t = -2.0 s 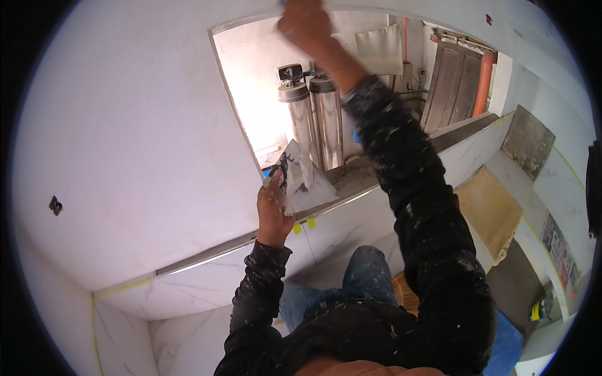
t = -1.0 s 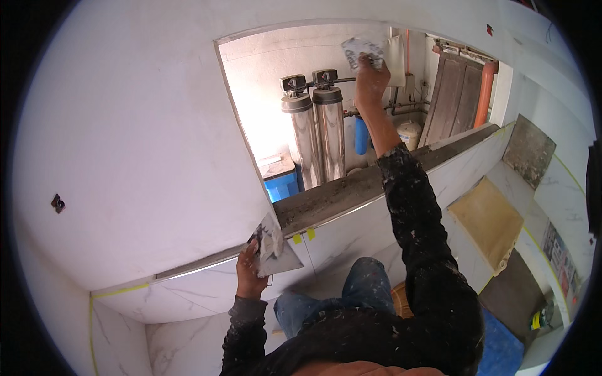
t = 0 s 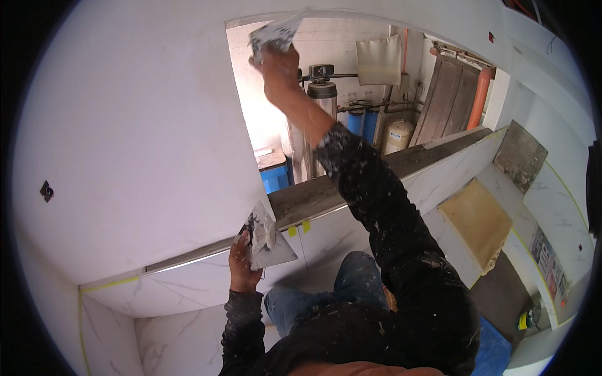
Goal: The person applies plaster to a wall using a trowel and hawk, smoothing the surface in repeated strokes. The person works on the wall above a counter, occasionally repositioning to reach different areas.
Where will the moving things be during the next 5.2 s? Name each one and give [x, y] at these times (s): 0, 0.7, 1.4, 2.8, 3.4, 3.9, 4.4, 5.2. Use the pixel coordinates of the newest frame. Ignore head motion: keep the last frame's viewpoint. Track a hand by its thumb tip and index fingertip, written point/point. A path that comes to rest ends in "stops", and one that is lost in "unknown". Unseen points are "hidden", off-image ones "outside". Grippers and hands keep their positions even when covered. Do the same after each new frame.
wide metal plastering blade (hawk): [266, 239] [276, 234] [273, 162] [292, 160] [346, 193] [325, 193] [299, 207] [316, 184]
small plaster-stained dark steel scraper (trowel): [275, 36] [356, 25] [315, 134] [352, 188] [363, 186] [361, 188] [326, 209] [372, 241]
left hand: [242, 238]/[251, 228] [256, 229]/[265, 221] [251, 165]/[261, 150] [269, 170]/[274, 154] [350, 222]/[370, 186] [318, 221]/[329, 200] [299, 216]/[303, 206] [320, 202]/[299, 175]
right hand: [267, 49]/[272, 39] [339, 8]/[349, 11] [347, 145]/[319, 132] [362, 186]/[354, 177] [361, 196]/[351, 184] [382, 181]/[367, 177] [334, 232]/[317, 217] [385, 239]/[378, 239]

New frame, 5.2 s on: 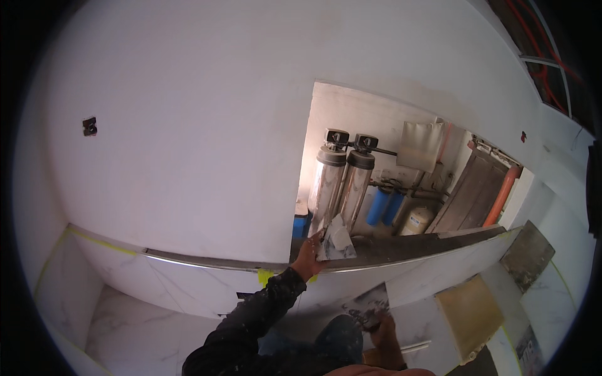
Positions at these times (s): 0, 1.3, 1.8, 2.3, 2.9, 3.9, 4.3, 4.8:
wide metal plastering blade (hawk): [336, 242] [222, 118] [231, 124] [234, 127] stops
small plaster-stained dark steel scraper (trowel): [368, 306] outside outside [371, 6] [369, 2] [346, 70] [355, 61] [367, 50]
left hand: [334, 258]/[324, 229] [197, 125]/[207, 116] [204, 130]/[209, 122] [212, 141]/[211, 125] [211, 143]/[212, 126] [206, 138]/[209, 125] [206, 133]/[209, 126] [209, 137]/[212, 123]
right hand: [380, 308]/[373, 306] outside outside [383, 12]/outside [372, 13]/[375, 6] [359, 82]/[348, 61] outside [393, 48]/[363, 37]

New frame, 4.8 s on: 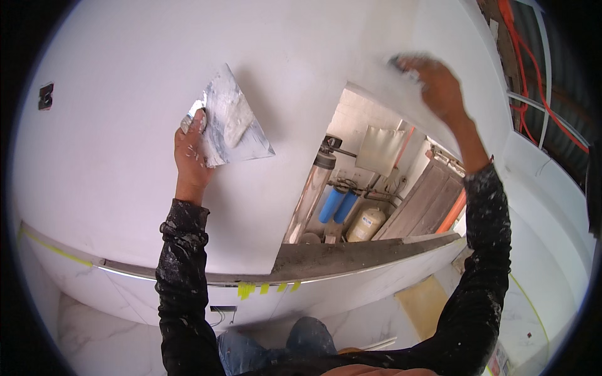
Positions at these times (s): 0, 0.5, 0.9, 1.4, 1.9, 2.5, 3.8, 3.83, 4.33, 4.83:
wide metal plastering blade (hawk): [230, 118] [230, 121] [237, 126] [236, 123] [236, 128] [237, 128] [238, 253] [235, 254] [222, 274] [251, 248]
small plaster-stained dark steel scraper (trowel): [403, 66] [410, 5] [425, 5] outside outside outside [370, 97] [377, 96] [423, 85] [358, 168]
left hand: [197, 126]/[200, 108] [197, 124]/[200, 111] [204, 118]/[208, 117] [201, 121]/[210, 111] [203, 120]/[208, 116] [202, 123]/[209, 115] [211, 240]/[216, 234] [209, 243]/[215, 238] [200, 266]/[205, 260] [217, 253]/[224, 238]
right hand: [427, 72]/[404, 53] [426, 17]/outside outside outside outside outside [380, 91]/[356, 71] [388, 95]/[361, 74] [428, 100]/[422, 88] [359, 195]/[361, 157]

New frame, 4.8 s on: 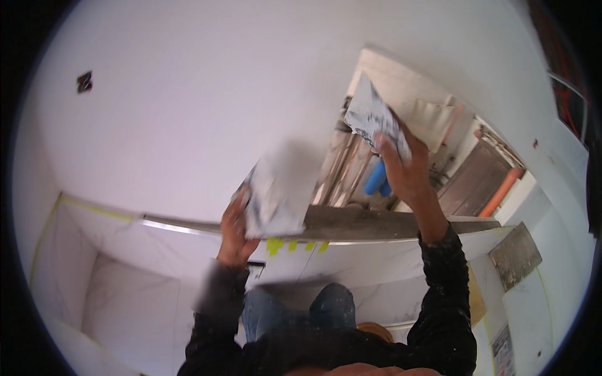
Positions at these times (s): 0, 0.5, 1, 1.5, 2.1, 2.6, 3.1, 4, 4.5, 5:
wide metal plastering blade (hawk): [277, 196] [307, 187] [293, 183] [287, 190] [287, 192] [287, 196] [288, 197] [290, 198] [289, 199] [286, 202]
small plaster-stained dark steel scraper (trowel): [375, 118] [374, 175] [402, 116] [395, 64] [389, 59] [392, 59] [388, 60] [385, 60] [392, 67] [395, 83]
left hand: [243, 198]/[253, 186] [280, 175]/[293, 169] [265, 177]/[274, 163] [258, 184]/[268, 172] [260, 187]/[270, 176] [261, 193]/[271, 180] [260, 192]/[271, 181] [264, 191]/[274, 182] stops
right hand: [377, 145]/[380, 108] [404, 188]/[380, 174] [421, 119]/[411, 114] [410, 66]/[399, 65] [399, 57]/[389, 54] [399, 55]/[391, 51] [399, 64]/[394, 61] [395, 64]/[391, 60] [397, 66]/[395, 62] [403, 95]/[398, 90]

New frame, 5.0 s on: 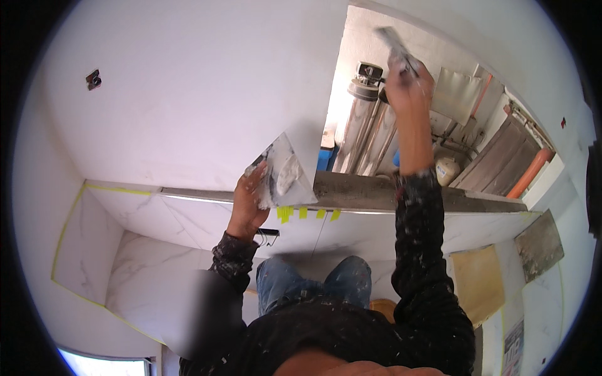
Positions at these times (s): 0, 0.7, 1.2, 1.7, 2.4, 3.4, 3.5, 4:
wide metal plastering blade (hawk): [283, 175] [280, 191] [280, 193] [283, 197] [310, 141] [288, 158] [289, 158] [284, 162]
small plaster-stained dark steel scraper (trowel): [396, 47] outside outside outside [378, 125] outside outside outside
left hand: [257, 169]/[270, 159] [249, 183]/[267, 179] [259, 185]/[268, 182] [254, 189]/[272, 185] [281, 135]/[293, 123] [258, 155]/[271, 143] stops
right hand: [405, 59]/[401, 54] outside outside outside [399, 144]/[376, 142] outside outside outside

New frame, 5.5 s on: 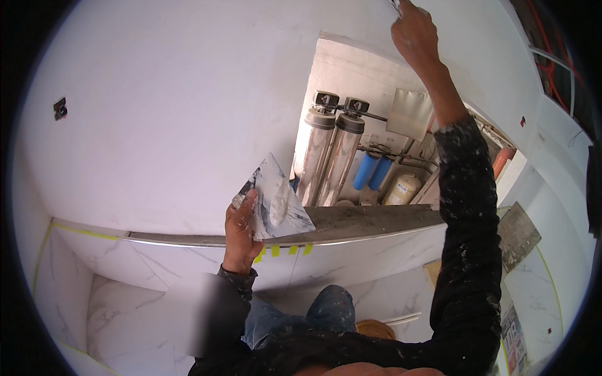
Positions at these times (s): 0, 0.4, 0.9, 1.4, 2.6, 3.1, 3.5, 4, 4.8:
wide metal plastering blade (hawk): [275, 200] [272, 203] [275, 202] [267, 204] [267, 207] [306, 178] [294, 186] [291, 193] [350, 218]
small plaster-stained dark steel scraper (trowel): [396, 6] [423, 19] [426, 52] [346, 44] [356, 47] [334, 170] [333, 10] [439, 49] [365, 221]
left hand: [250, 196]/[259, 187] [249, 195]/[259, 187] [249, 197]/[261, 189] [235, 202]/[249, 190] [242, 200]/[253, 192] [277, 175]/[290, 163] [270, 180]/[282, 169] [269, 184]/[281, 173] [345, 230]/[358, 203]
right hand: [403, 22]/[392, 1] [438, 41]/[425, 21] [421, 66]/[414, 47] [360, 50]/[340, 42] [365, 50]/[356, 39] [369, 174]/[355, 153] [374, 12]/[338, 3] [454, 75]/[439, 54] [375, 216]/[367, 214]

